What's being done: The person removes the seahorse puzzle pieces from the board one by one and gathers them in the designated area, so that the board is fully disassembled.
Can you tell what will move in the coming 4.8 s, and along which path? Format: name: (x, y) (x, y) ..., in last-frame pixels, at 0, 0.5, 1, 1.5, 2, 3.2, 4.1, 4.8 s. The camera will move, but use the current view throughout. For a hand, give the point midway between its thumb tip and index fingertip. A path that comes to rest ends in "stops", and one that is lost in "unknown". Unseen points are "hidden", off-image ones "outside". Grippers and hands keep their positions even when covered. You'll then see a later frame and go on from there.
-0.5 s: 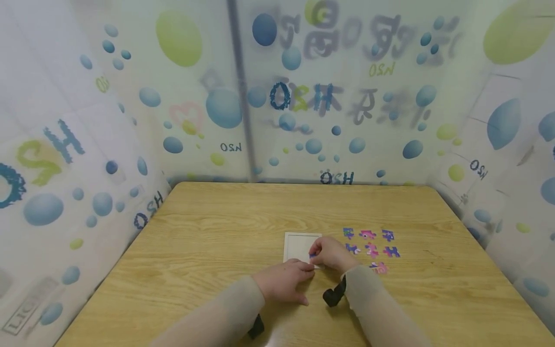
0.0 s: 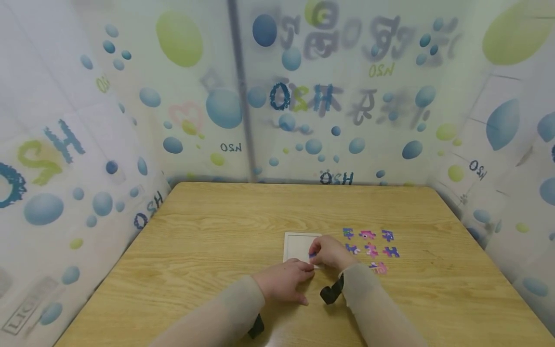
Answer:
blue and yellow puzzle piece: (313, 258) (314, 258) (314, 259) (315, 258) (316, 259) (345, 254) (386, 260) (401, 267)
right hand: (306, 259) (306, 258) (307, 256) (309, 256) (311, 255) (340, 249) (382, 254) (396, 261)

